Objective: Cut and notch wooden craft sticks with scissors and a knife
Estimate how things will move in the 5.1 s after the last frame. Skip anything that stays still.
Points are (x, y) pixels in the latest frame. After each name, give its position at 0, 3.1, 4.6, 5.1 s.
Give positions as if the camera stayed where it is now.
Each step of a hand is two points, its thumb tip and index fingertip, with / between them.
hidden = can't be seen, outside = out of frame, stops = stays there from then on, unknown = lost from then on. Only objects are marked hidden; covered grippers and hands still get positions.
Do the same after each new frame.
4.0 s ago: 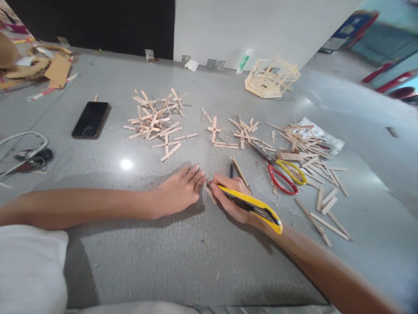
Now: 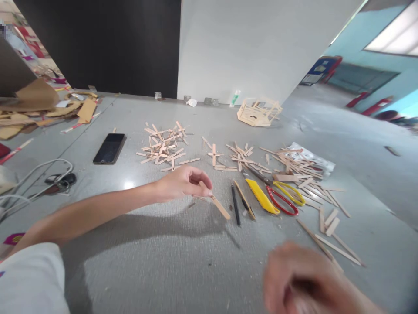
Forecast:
marked wooden craft stick: (218, 205) (210, 181) (209, 176) (220, 178)
left hand: (215, 196)/(210, 192) (211, 184)/(212, 172) (207, 181)/(211, 189) (212, 185)/(209, 196)

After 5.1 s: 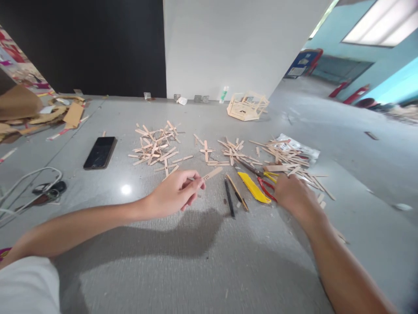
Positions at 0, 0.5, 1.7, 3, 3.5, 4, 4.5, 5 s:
red and yellow handled scissors: (264, 178) (262, 167) (230, 219) (228, 219) (231, 224) (231, 227) stops
marked wooden craft stick: (210, 174) (218, 173) (231, 202) stops
left hand: (203, 182)/(201, 193) (204, 180)/(205, 194) (223, 201)/(224, 225) (224, 207)/(220, 229) (221, 206)/(216, 226) stops
right hand: (274, 187)/(271, 189) (256, 177)/(264, 175) (233, 254)/(211, 218) (229, 236)/(217, 243) (226, 237)/(219, 251) (226, 238)/(218, 249) (225, 233)/(220, 253) (225, 236)/(223, 249)

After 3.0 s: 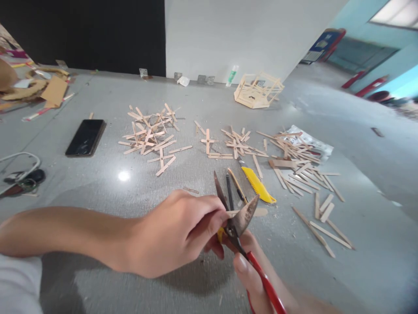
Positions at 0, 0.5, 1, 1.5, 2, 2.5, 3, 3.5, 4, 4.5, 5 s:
right hand: (233, 254)/(215, 253) (226, 247)/(217, 259) (226, 247)/(214, 254) (225, 242)/(217, 259) (225, 244)/(220, 255) (226, 247)/(215, 255) (237, 251)/(210, 235) (235, 252)/(217, 253) (233, 251)/(216, 250) (230, 241)/(223, 261) (225, 242)/(219, 258)

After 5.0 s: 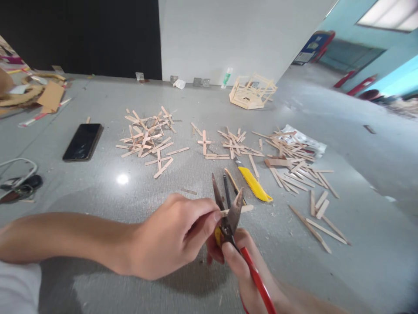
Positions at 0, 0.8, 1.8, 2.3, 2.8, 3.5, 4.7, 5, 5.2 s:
red and yellow handled scissors: (234, 243) (234, 244) (264, 218) (284, 220) (271, 221) (266, 214) (269, 173) (269, 176) (269, 176)
marked wooden craft stick: (233, 211) (233, 210) (230, 187) (232, 212) (226, 214) (221, 207) (198, 203) (198, 207) (202, 209)
left hand: (218, 215)/(211, 241) (216, 213)/(209, 239) (214, 194)/(207, 214) (216, 213)/(211, 226) (215, 219)/(210, 222) (209, 210)/(209, 223) (196, 200)/(193, 204) (192, 200)/(204, 201) (196, 203)/(198, 200)
right hand: (222, 242)/(217, 258) (224, 244)/(220, 256) (239, 210)/(220, 218) (242, 204)/(233, 216) (229, 205)/(228, 218) (232, 200)/(227, 218) (270, 178)/(272, 182) (235, 182)/(233, 178) (237, 182)/(235, 185)

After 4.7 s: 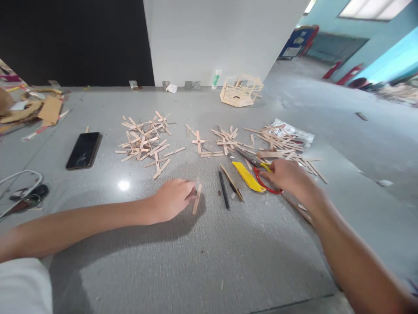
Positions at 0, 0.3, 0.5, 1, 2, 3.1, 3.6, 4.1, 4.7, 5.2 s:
marked wooden craft stick: (197, 199) (197, 203) (201, 205) (205, 198) stops
slim brass-colored craft tool: (232, 183) (232, 183) (226, 173) (207, 187) (204, 194) (206, 195) (211, 197) stops
left hand: (195, 196)/(192, 201) (191, 197)/(203, 197) (195, 199)/(197, 197) (206, 230)/(208, 202) (201, 220)/(197, 197) (201, 221)/(199, 195) (202, 224)/(199, 195) (200, 225)/(197, 194) stops
right hand: (263, 171)/(266, 174) (231, 177)/(229, 174) (232, 177)/(230, 180) (217, 194)/(211, 193) (225, 202)/(210, 195) (231, 205)/(211, 195) (218, 204)/(208, 195) (226, 202)/(209, 195) (229, 203)/(211, 195) (233, 204)/(212, 196)

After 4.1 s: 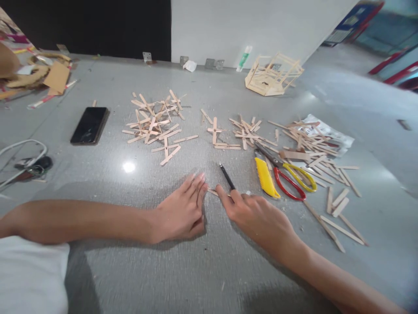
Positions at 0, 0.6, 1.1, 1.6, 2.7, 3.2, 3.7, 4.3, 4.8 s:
slim brass-colored craft tool: (224, 194) (225, 195) (224, 196) (222, 195) (274, 209) stops
black pen: (228, 178) (228, 178) (228, 178) (228, 178) (219, 190) (236, 182) stops
right hand: (237, 200)/(218, 190) (240, 202)/(220, 190) (244, 203)/(221, 191) (245, 203)/(224, 196) (235, 196)/(223, 194) (232, 199)/(217, 194) stops

